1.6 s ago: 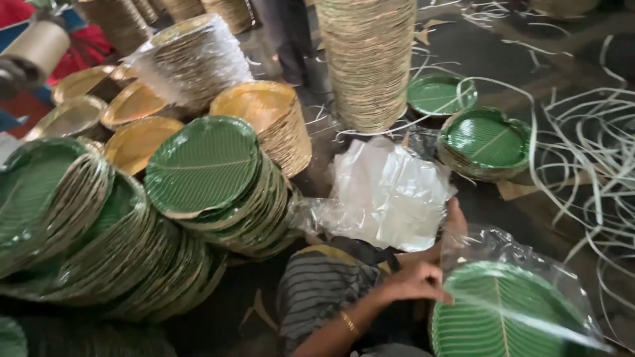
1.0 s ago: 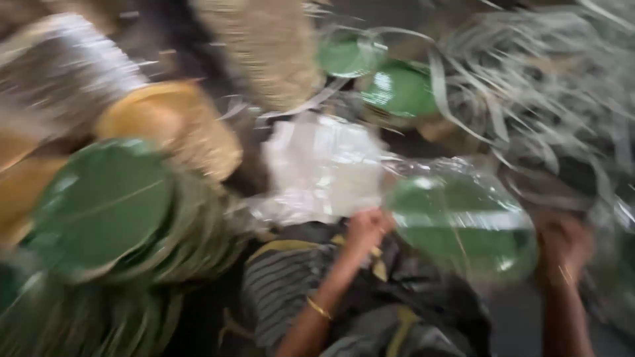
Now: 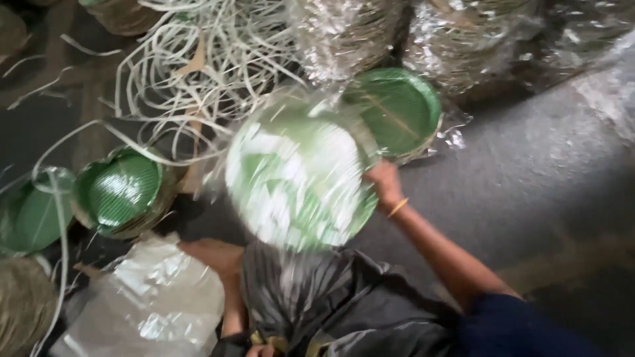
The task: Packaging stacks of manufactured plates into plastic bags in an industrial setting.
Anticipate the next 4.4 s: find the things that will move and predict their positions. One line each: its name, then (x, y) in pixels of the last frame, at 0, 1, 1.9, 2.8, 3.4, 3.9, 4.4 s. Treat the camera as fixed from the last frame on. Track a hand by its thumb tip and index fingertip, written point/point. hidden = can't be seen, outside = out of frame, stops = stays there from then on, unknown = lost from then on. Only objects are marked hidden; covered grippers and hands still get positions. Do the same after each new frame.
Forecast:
left hand: (279, 339)/(279, 339) outside outside outside outside outside outside
right hand: (366, 183)/(363, 184) (299, 300)/(291, 293) (302, 282)/(289, 278) (299, 288)/(287, 283) (253, 323)/(241, 345) (268, 325)/(257, 321) (248, 348)/(230, 350)

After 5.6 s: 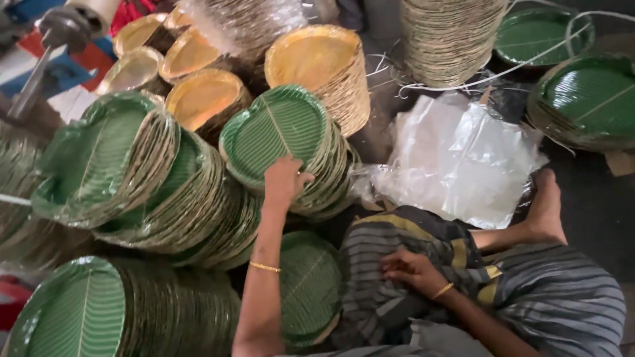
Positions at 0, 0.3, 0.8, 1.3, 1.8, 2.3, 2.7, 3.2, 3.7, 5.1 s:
bunch of green leaf-shaped plates: (306, 288) (306, 288) (306, 288) (306, 288) (306, 288) (306, 288) (306, 288) (306, 288) (306, 288) (283, 260)
small bunch of green leaf-shaped plates: (275, 136) (272, 135) (298, 114) (416, 180) (440, 237) (448, 237) (459, 228) (423, 251) (392, 247) (448, 235)
left hand: (311, 178)/(300, 170) (297, 163)/(294, 161) (215, 155)/(229, 163) (393, 208)/(398, 203) (442, 251)/(447, 246) (456, 246)/(452, 244) (386, 239)/(394, 229) (334, 261)/(343, 262) (338, 260)/(334, 231) (311, 308)/(309, 296)
right hand: (391, 273)/(384, 261) (388, 276)/(381, 264) (392, 278)/(384, 264) (452, 233)/(437, 239) (464, 247)/(470, 210) (476, 235)/(487, 198) outside/(627, 231) (531, 258)/(545, 231) (457, 272)/(460, 221) (486, 264)/(504, 225)

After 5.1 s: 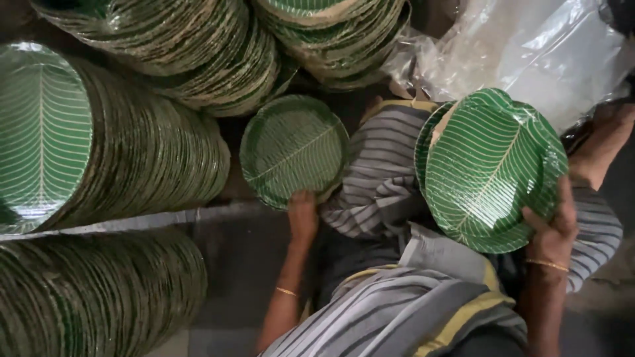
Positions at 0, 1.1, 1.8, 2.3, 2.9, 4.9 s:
bunch of green leaf-shaped plates: (295, 152) (324, 162) stops
small bunch of green leaf-shaped plates: (493, 171) (540, 198) (614, 240) (572, 250) (526, 247) hidden
stack of round green plates: (38, 137) hidden hidden hidden hidden (66, 157)
left hand: (314, 205)/(314, 193) (350, 152)/(346, 155) (619, 279)/(615, 253) (568, 282)/(609, 246) (489, 189)/(494, 184) (114, 174)/(105, 170)
right hand: (526, 211)/(569, 177) (580, 253)/(629, 227) (629, 300)/outside (629, 285)/(634, 276) (571, 284)/(590, 273) unknown

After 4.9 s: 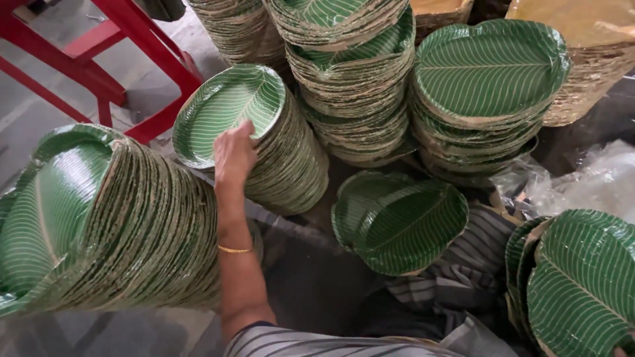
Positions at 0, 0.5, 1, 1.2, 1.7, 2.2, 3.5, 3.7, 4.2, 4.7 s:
small bunch of green leaf-shaped plates: hidden hidden (587, 316) (568, 316) (530, 308) outside outside outside outside outside
stack of round green plates: (228, 115) (217, 113) (242, 59) (438, 116) (587, 345) (610, 313) (600, 301) (614, 308) (607, 304) (618, 305)
left hand: (259, 143)/(256, 139) (258, 147)/(256, 141) (237, 107)/(221, 105) (401, 188)/(368, 195) outside outside (545, 317)/(561, 322) (566, 330)/(591, 325) (546, 313)/(561, 308) (555, 318)/(580, 303)

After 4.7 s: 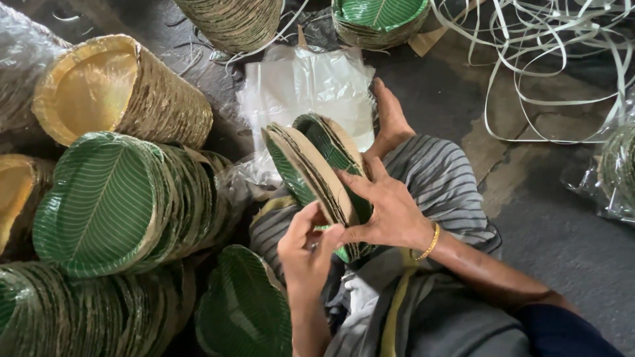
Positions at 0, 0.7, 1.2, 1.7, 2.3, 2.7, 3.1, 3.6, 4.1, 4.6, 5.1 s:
small bunch of green leaf-shaped plates: (335, 154) (347, 161) (341, 155) (337, 155) (332, 154) (346, 160) (337, 153) (457, 181) hidden hidden hidden
stack of round green plates: (311, 186) (288, 205) (316, 185) (313, 187) (311, 187) (287, 204) (311, 176) (423, 110) (446, 170) (461, 175) (451, 187)
left hand: (320, 228)/(311, 205) (249, 249)/(241, 231) (343, 225)/(330, 200) (347, 225)/(333, 202) (348, 228)/(338, 204) (260, 261)/(246, 236) (355, 225)/(327, 203) (370, 197)/(378, 183) (390, 158)/(380, 141) (404, 168)/(397, 158) (404, 170)/(387, 163)
right hand: (333, 245)/(335, 165) (350, 219)/(349, 169) (349, 200)/(343, 167) (350, 206)/(343, 170) (352, 211)/(341, 171) (352, 211)/(346, 170) (351, 213)/(350, 167) (498, 159)/(501, 121) (502, 184)/(520, 135) (415, 187)/(448, 143) (426, 222)/(428, 170)

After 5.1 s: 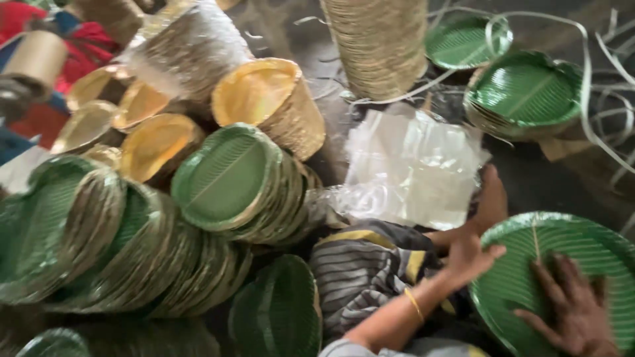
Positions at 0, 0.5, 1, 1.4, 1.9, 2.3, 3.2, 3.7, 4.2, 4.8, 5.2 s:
stack of round green plates: (561, 293) (557, 286) (547, 279) (562, 270) (570, 318) (586, 283) (571, 290) (573, 302) (570, 287) (555, 281) (565, 262)
clear plastic bag: (347, 201) (347, 201) (347, 201) (347, 201) (347, 201) (347, 201) (347, 201) (347, 201) (351, 200) (420, 199) (509, 261)
left hand: (504, 251)/(487, 236) (538, 252)/(520, 244) (529, 251)/(514, 247) (534, 257)/(507, 247) (515, 249)/(497, 233) (510, 252)/(496, 253) (509, 244)/(502, 239) (506, 240)/(502, 238) (376, 202)/(378, 195) (428, 186)/(433, 191) (574, 353)/(583, 312)
right hand: (514, 316)/(537, 262) (503, 320)/(533, 271) (503, 309)/(524, 275) (543, 294)/(547, 268) (484, 315)/(516, 269) (526, 267)/(562, 231) (493, 278)/(542, 237) (488, 303)/(515, 248) (488, 291)/(519, 240) (478, 276)/(513, 232) outside/(590, 262)

